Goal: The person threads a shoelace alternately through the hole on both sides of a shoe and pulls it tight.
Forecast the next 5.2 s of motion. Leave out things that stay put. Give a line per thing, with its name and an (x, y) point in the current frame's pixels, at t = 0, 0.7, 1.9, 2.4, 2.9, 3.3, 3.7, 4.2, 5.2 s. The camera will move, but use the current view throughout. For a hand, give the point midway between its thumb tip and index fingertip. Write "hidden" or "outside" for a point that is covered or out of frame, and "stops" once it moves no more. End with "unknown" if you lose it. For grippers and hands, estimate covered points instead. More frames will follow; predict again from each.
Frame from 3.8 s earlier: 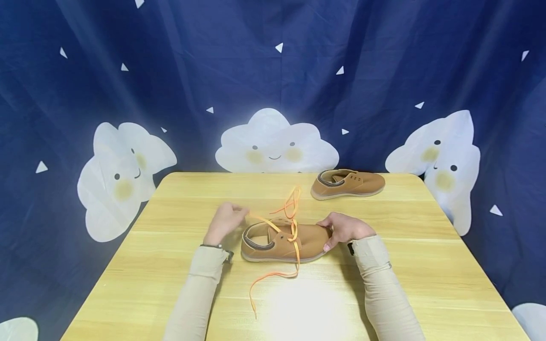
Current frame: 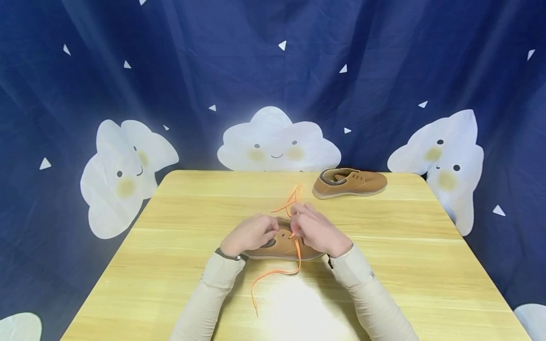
orange shoelace: (297, 242) (297, 244) (295, 240) (296, 241) (298, 254) (297, 246) (296, 250) (303, 255) (301, 216)
left hand: (275, 236) (273, 238) (257, 207) (254, 213) (252, 201) (271, 211) (284, 225) (296, 241) (303, 234)
right hand: (297, 236) (294, 239) (311, 236) (313, 231) (290, 248) (300, 262) (297, 261) (296, 247) (299, 198)

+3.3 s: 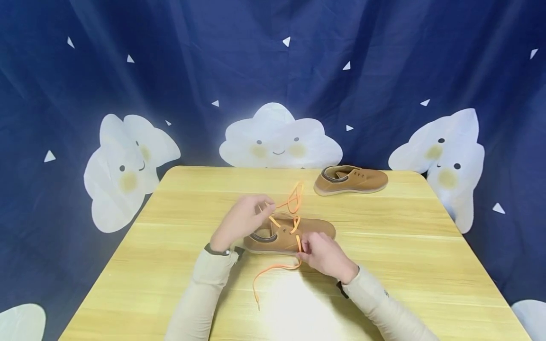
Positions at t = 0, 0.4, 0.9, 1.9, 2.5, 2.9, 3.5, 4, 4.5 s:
orange shoelace: (299, 242) (298, 246) (305, 250) (304, 211) (299, 214) (299, 215) (312, 222) (310, 229) (307, 230)
left hand: (274, 207) (286, 220) (298, 236) (305, 229) (301, 211) (299, 210) (295, 210) (284, 221) (285, 222)
right hand: (302, 257) (299, 256) (298, 242) (301, 194) (297, 202) (299, 211) (297, 200) (294, 204) (289, 211)

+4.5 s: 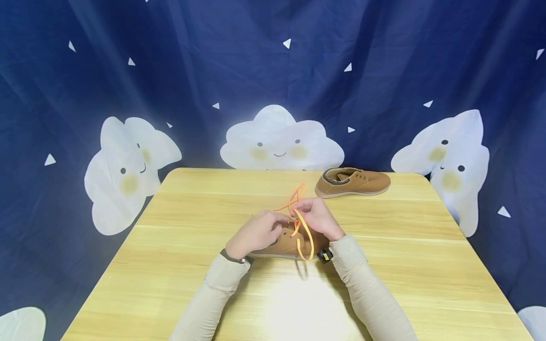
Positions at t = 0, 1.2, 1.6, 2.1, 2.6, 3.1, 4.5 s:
orange shoelace: (308, 233) (309, 235) (309, 234) (305, 234) (303, 233) (297, 230) (286, 227)
left hand: (286, 225) (292, 226) (291, 227) (291, 227) (292, 232) (285, 245) (268, 247)
right hand: (290, 214) (316, 240) stops

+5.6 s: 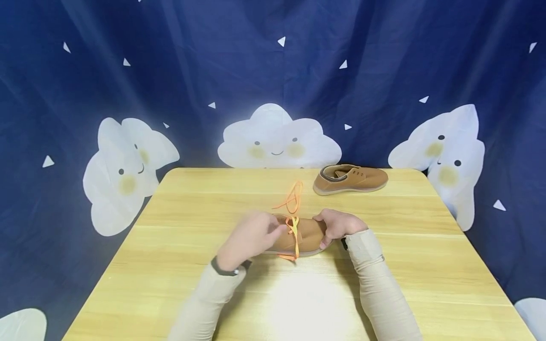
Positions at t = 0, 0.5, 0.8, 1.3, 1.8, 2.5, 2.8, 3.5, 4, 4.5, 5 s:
orange shoelace: (295, 238) (295, 237) (295, 237) (286, 233) (290, 228) (291, 227) (293, 226) (293, 226) (294, 221) (294, 226) (292, 231)
left hand: (279, 237) (291, 247) (292, 250) (283, 240) (282, 242) (284, 238) (281, 239) (276, 232) (280, 230) (279, 234) (278, 235)
right hand: (315, 240) (315, 241) (315, 241) (315, 241) (315, 236) (276, 226) (280, 235) (285, 216) (289, 202) (288, 214) (285, 229)

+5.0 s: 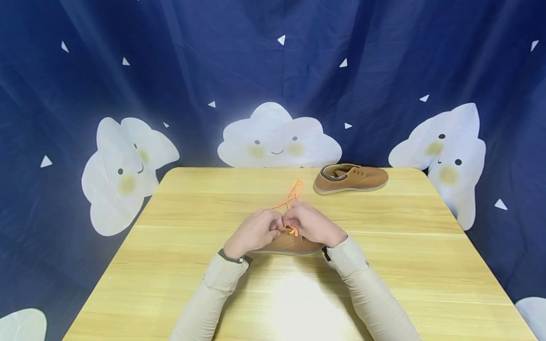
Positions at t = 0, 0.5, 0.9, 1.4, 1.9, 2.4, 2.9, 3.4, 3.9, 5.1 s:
orange shoelace: (293, 230) (292, 230) (290, 231) (291, 231) (295, 225) (295, 226) (284, 232) stops
left hand: (278, 234) (277, 234) (278, 233) (275, 239) (275, 239) (272, 241) (262, 269) (243, 297) (256, 282) (244, 207)
right hand: (286, 228) (287, 229) (288, 230) (289, 230) (307, 228) (309, 233) stops

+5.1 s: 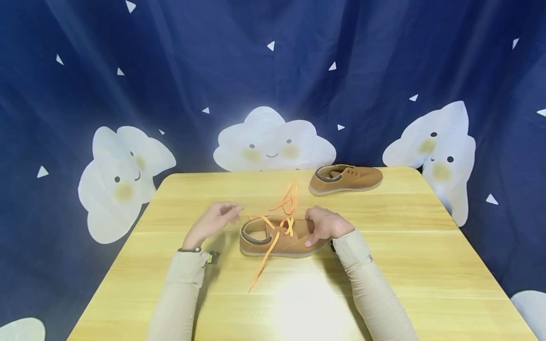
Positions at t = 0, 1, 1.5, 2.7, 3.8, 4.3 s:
orange shoelace: (278, 233) (279, 231) (278, 231) (278, 228) (285, 225) (286, 229)
left hand: (240, 210) (256, 204) (251, 195) (274, 202) (274, 215) (276, 219)
right hand: (305, 234) (305, 234) (304, 234) (270, 209) (282, 201) (283, 218)

